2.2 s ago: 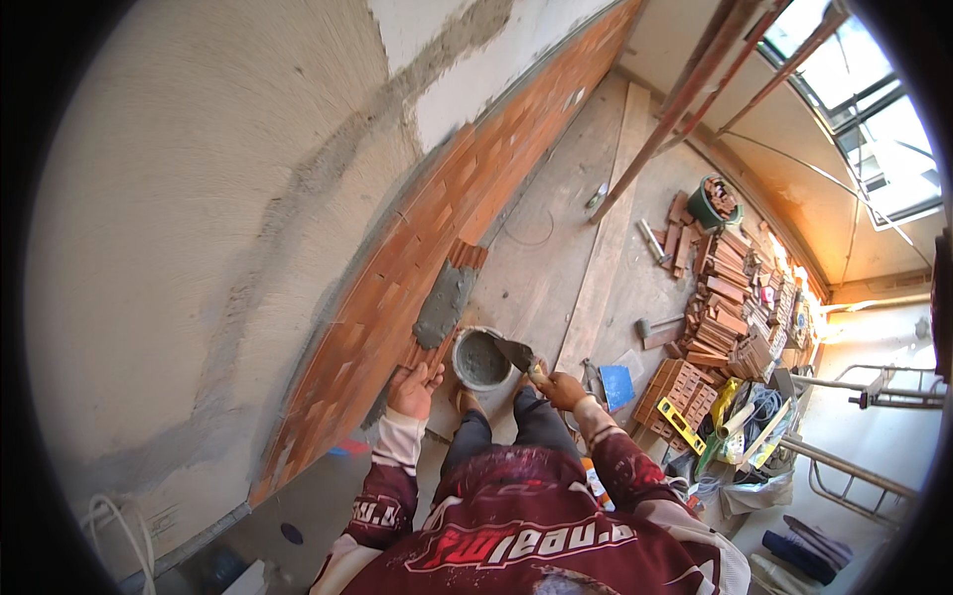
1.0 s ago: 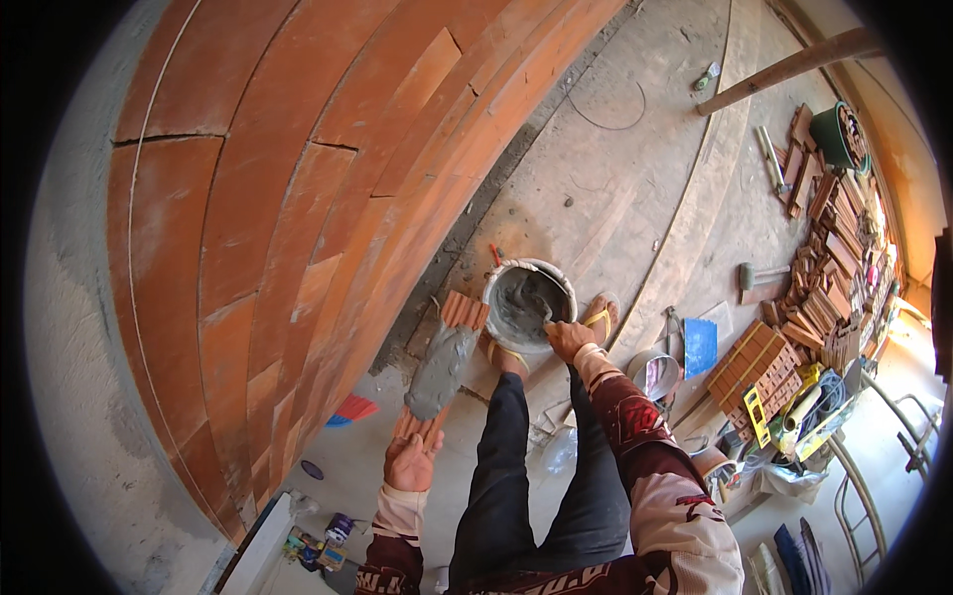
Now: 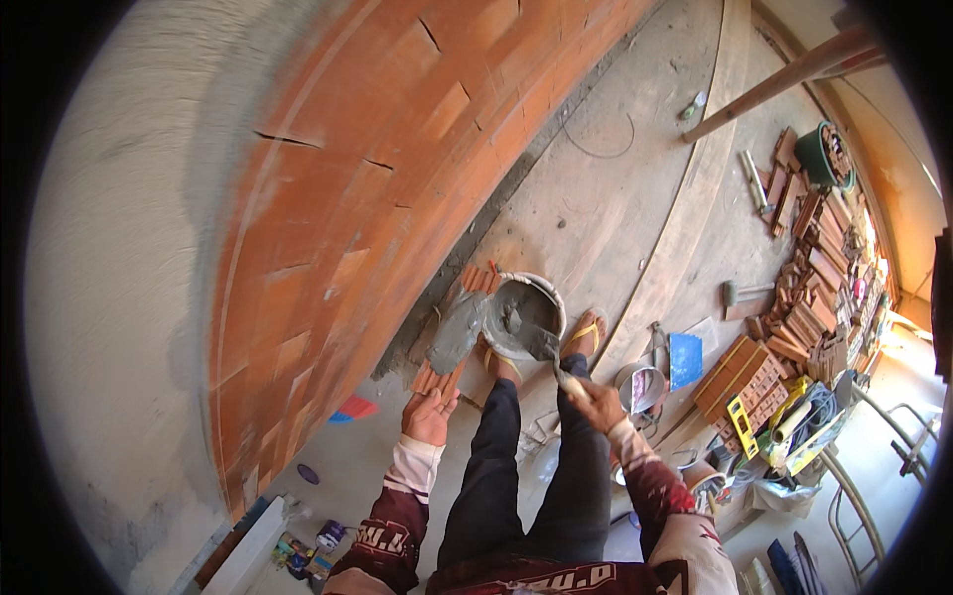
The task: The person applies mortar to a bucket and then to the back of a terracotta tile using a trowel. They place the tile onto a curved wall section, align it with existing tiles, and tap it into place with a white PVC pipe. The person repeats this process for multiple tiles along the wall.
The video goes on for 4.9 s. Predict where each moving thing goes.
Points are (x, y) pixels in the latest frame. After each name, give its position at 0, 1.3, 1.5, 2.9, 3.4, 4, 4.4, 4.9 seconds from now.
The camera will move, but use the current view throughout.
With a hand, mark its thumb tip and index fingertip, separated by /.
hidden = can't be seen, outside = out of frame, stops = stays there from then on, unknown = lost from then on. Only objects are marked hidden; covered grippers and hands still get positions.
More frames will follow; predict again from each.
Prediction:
terracotta tile with mortar: (457, 332) (455, 325) (454, 343) outside outside outside outside outside
wooden-handled trowel: (551, 356) (539, 360) (522, 349) hidden hidden hidden hidden hidden
left hand: (432, 392)/(435, 376) (426, 393)/(430, 376) (412, 409)/(417, 393) (569, 40)/(560, 26) (531, 24)/(517, 18) outside outside outside
right hand: (572, 397)/(573, 382) (544, 385)/(553, 382) (512, 361)/(521, 360) outside outside outside outside outside

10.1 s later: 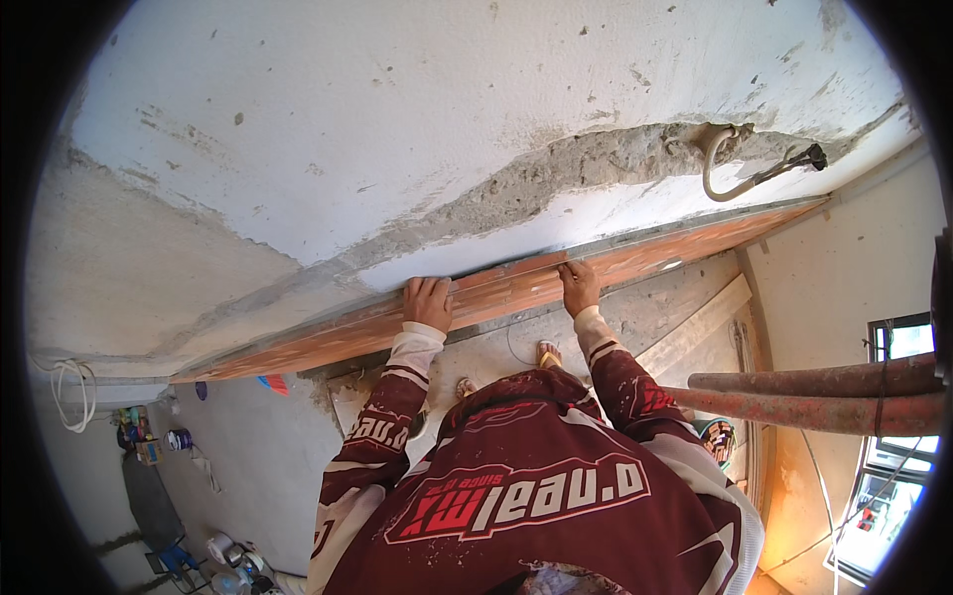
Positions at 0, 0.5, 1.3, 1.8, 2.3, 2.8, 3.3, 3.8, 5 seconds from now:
left hand: (445, 298)/(446, 281) (445, 299)/(446, 279) (444, 297)/(445, 281) (440, 306)/(438, 285) (455, 426)/(455, 423) (428, 418)/(425, 420) (402, 434)/(401, 436) (440, 467)/(437, 468) (435, 463)/(432, 464)
right hand: (562, 267)/(563, 267) (564, 267)/(563, 265) (563, 266)/(563, 266) (575, 268)/(576, 263) (573, 379)/(578, 376) (549, 337)/(554, 329) (563, 414)/(568, 409) (537, 376)/(543, 369) (549, 397)/(553, 390)

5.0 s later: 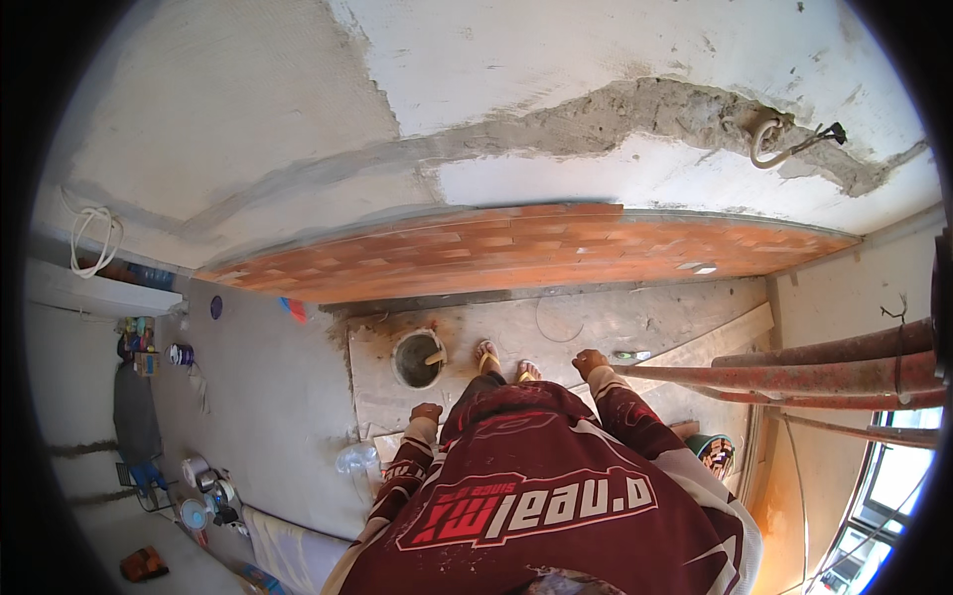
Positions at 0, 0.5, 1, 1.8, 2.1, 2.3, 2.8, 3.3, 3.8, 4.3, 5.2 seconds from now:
hammer with white PVC pipe handle: hidden hidden hidden hidden hidden hidden hidden hidden (626, 428) (626, 428) (601, 424)
left hand: (442, 410)/(439, 412) (444, 407)/(441, 413) (464, 326)/(464, 326) (489, 247)/(493, 243) (488, 246)/(495, 242) (495, 260)/(498, 257) (490, 431)/(513, 435) (428, 449)/(438, 457) (373, 408)/(371, 413) (421, 426)/(411, 413) (449, 431)/(440, 419)
right hand: (572, 361)/(577, 357) (578, 378)/(583, 374) (573, 339)/(576, 338) (541, 245)/(540, 239) (542, 245)/(541, 239) (553, 253)/(548, 250) (607, 348)/(608, 339) (560, 384)/(566, 377) (522, 473)/(529, 474) (555, 445)/(560, 444) (570, 427)/(576, 432)

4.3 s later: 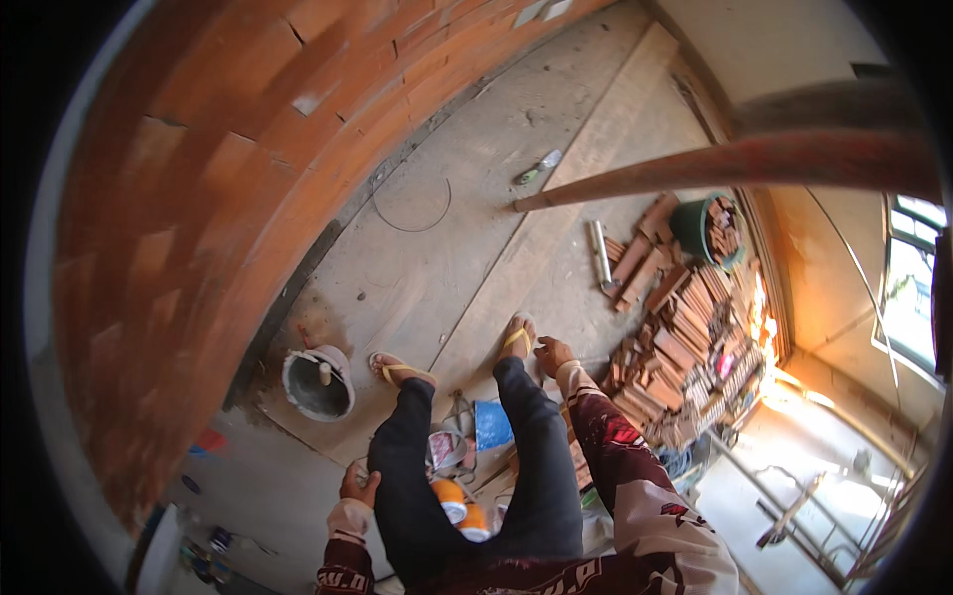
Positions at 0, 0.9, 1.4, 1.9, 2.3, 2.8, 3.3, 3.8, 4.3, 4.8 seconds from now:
hammer with white PVC pipe handle: (602, 256) (568, 283) (450, 569) (180, 472) (102, 394) (115, 389) (114, 353) (114, 338) (130, 383) (120, 402)
left hand: (376, 475)/(357, 463) (408, 449)/(387, 444) (398, 421)/(427, 422) (223, 328)/(211, 315) (98, 284)/(81, 252) (187, 256)/(199, 227) (164, 255)/(179, 215) (161, 252)/(181, 214) (161, 269)/(177, 225) (145, 319)/(154, 271)
right hand: (535, 348)/(540, 339) (535, 314)/(547, 314) (478, 521)/(453, 506) (351, 434)/(366, 414) (263, 361)/(287, 356) (302, 370)/(325, 364) (287, 332)/(315, 334) (284, 324)/(311, 326) (310, 358)/(336, 356) (267, 374)/(295, 369)

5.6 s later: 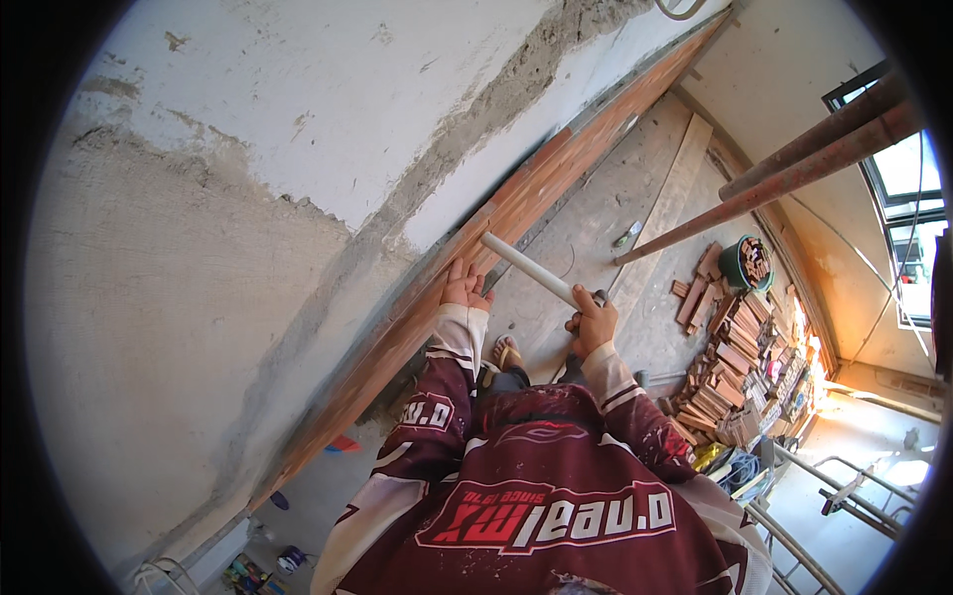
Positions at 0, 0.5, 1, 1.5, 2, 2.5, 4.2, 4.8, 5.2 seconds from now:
hammer with white PVC pipe handle: (538, 272) (546, 275) (545, 279) (551, 268) (568, 237) (551, 279) (529, 291) (545, 264) (555, 268)
left hand: (474, 278)/(458, 259) (474, 276)/(456, 257) (475, 275)/(454, 256) (474, 269)/(452, 253) (472, 267)/(448, 252) (474, 295)/(465, 278) (401, 328)/(406, 319) (460, 259)/(460, 250) (471, 247)/(468, 236)
right hand: (582, 286)/(582, 295) (588, 291)/(586, 297) (583, 286)/(581, 296) (591, 280)/(590, 288) (604, 252)/(604, 260) (589, 288)/(592, 295) (569, 297)/(575, 304) (583, 277)/(586, 284) (593, 282)/(596, 288)

